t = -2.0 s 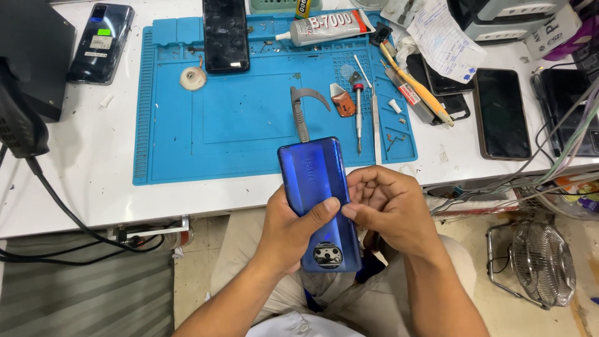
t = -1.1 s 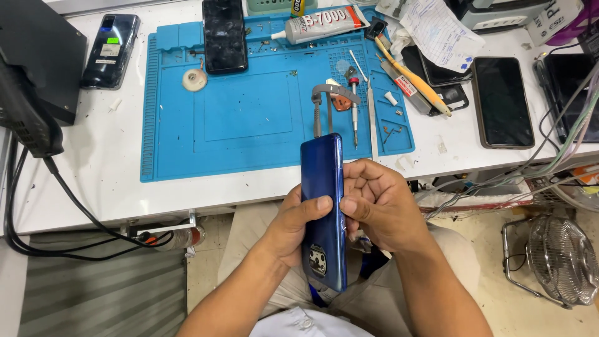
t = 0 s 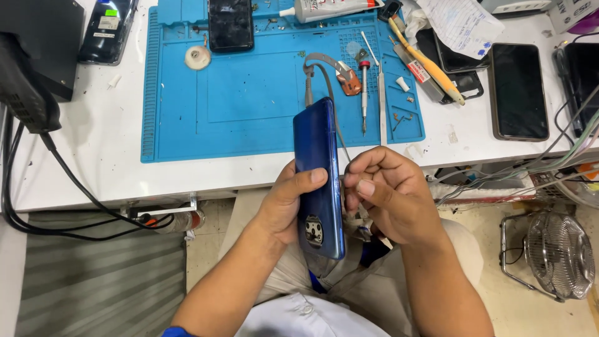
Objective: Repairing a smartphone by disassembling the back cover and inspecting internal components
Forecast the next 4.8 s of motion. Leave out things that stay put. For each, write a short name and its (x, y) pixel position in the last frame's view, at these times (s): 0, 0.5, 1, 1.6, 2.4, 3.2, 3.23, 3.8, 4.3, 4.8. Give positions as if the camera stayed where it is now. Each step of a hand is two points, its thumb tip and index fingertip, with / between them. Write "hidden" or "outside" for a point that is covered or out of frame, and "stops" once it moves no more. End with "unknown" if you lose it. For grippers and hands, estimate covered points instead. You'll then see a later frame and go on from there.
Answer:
blue smartphone: (319, 178) (327, 194) (332, 200) (313, 152) (308, 153) (307, 146) (308, 147) (307, 145) (321, 166) (324, 181)
gray charging cable with strap: (313, 75) (325, 83) (335, 93) (271, 73) (237, 65) (227, 78) (230, 79) (218, 73) (267, 113) (302, 145)
left hand: (331, 179)/(333, 169) (338, 190)/(342, 174) (344, 197)/(347, 183) (314, 137)/(321, 143) (309, 151)/(308, 140) (296, 135)/(296, 133) (297, 135)/(297, 134) (305, 144)/(297, 133) (321, 170)/(311, 149) (318, 188)/(320, 172)
right hand: (363, 185)/(355, 170) (368, 184)/(363, 136) (373, 187)/(362, 143) (368, 227)/(360, 182) (360, 225)/(356, 201) (378, 180)/(349, 169) (380, 180)/(350, 169) (366, 176)/(348, 169) (355, 180)/(344, 181) (352, 187)/(346, 187)

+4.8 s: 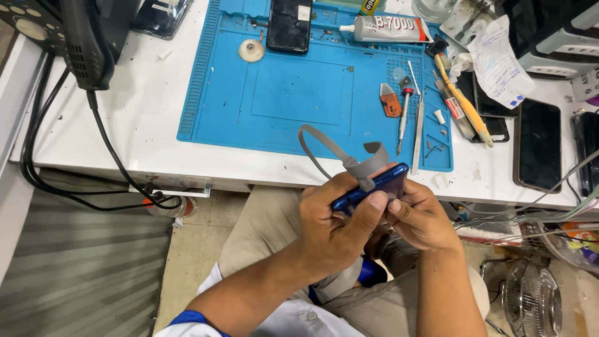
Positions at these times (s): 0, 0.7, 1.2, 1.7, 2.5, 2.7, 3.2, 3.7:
blue smartphone: (371, 190) (371, 193) (371, 191) (356, 230) (323, 259) (316, 238) (306, 221) (285, 213)
gray charging cable with strap: (337, 153) (338, 156) (342, 153) (369, 150) (431, 218) (399, 234) (402, 227) (402, 227)
left hand: (380, 195)/(383, 180) (383, 203)/(383, 184) (377, 198)/(383, 181) (370, 218)/(386, 216) (345, 252)/(351, 252) (339, 214)/(344, 219) (312, 214)/(309, 218) (296, 217)/(296, 221)
right hand: (388, 201)/(382, 200) (390, 205)/(381, 196) (387, 205)/(377, 197) (389, 231)/(378, 218) (425, 232)/(422, 234) (396, 257)/(397, 249) outside outside

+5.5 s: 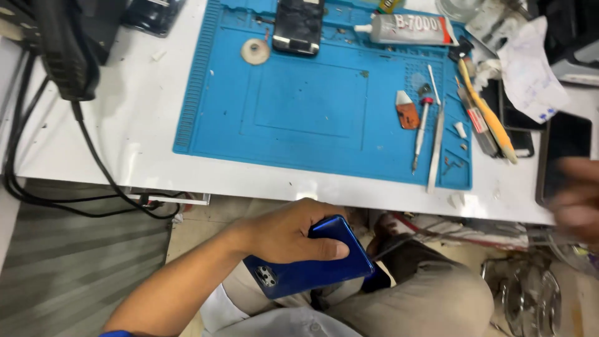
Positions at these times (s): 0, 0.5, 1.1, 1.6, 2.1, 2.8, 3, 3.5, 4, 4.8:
blue smartphone: (311, 260) (326, 294) (325, 304) (324, 305) (334, 302) (343, 302) (361, 317) outside (368, 274) (388, 281)
left hand: (344, 248)/(337, 247) (369, 312)/(361, 287) (389, 319)/(371, 299) (389, 294)/(382, 289) (391, 293)/(376, 294) (380, 306)/(360, 291) (377, 326)/(362, 306) outside/(358, 323) (364, 222)/(366, 230) (354, 277)/(368, 262)
right hand: (521, 223)/(512, 179) (403, 279)/(389, 262) (410, 291)/(406, 277) (400, 284)/(396, 275) (403, 284)/(411, 276) (407, 289)/(414, 279) (390, 312)/(405, 270) (386, 334)/(384, 293) (400, 334)/(380, 243) (467, 271)/(445, 250)

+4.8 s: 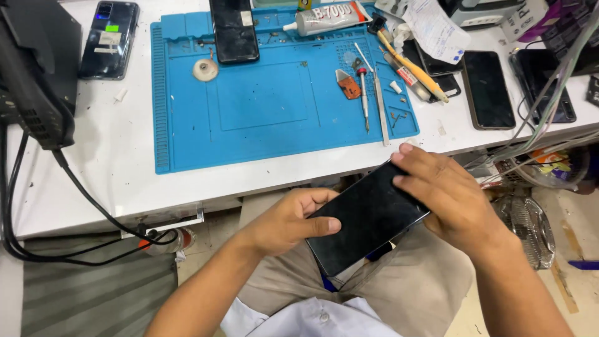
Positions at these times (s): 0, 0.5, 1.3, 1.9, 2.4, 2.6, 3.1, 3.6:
blue smartphone: (368, 218) (397, 198) (509, 139) (392, 126) (351, 123) (344, 119) (341, 118) (347, 124)
white handwritten paper slip: (437, 30) (437, 30) (435, 4) (340, 84) (306, 82) (295, 72) (286, 69) (282, 70)
left hand: (339, 224)/(350, 212) (377, 213)/(365, 217) outside (355, 99)/(364, 53) (337, 117)/(336, 87) (330, 113)/(329, 85) (321, 97)/(332, 72) (321, 97)/(326, 84)
right hand: (424, 188)/(402, 176) (388, 213)/(373, 189) (508, 153)/(494, 123) (390, 138)/(388, 133) (386, 123)/(346, 106) (378, 121)/(342, 105) (376, 117)/(343, 101) (379, 122)/(345, 102)

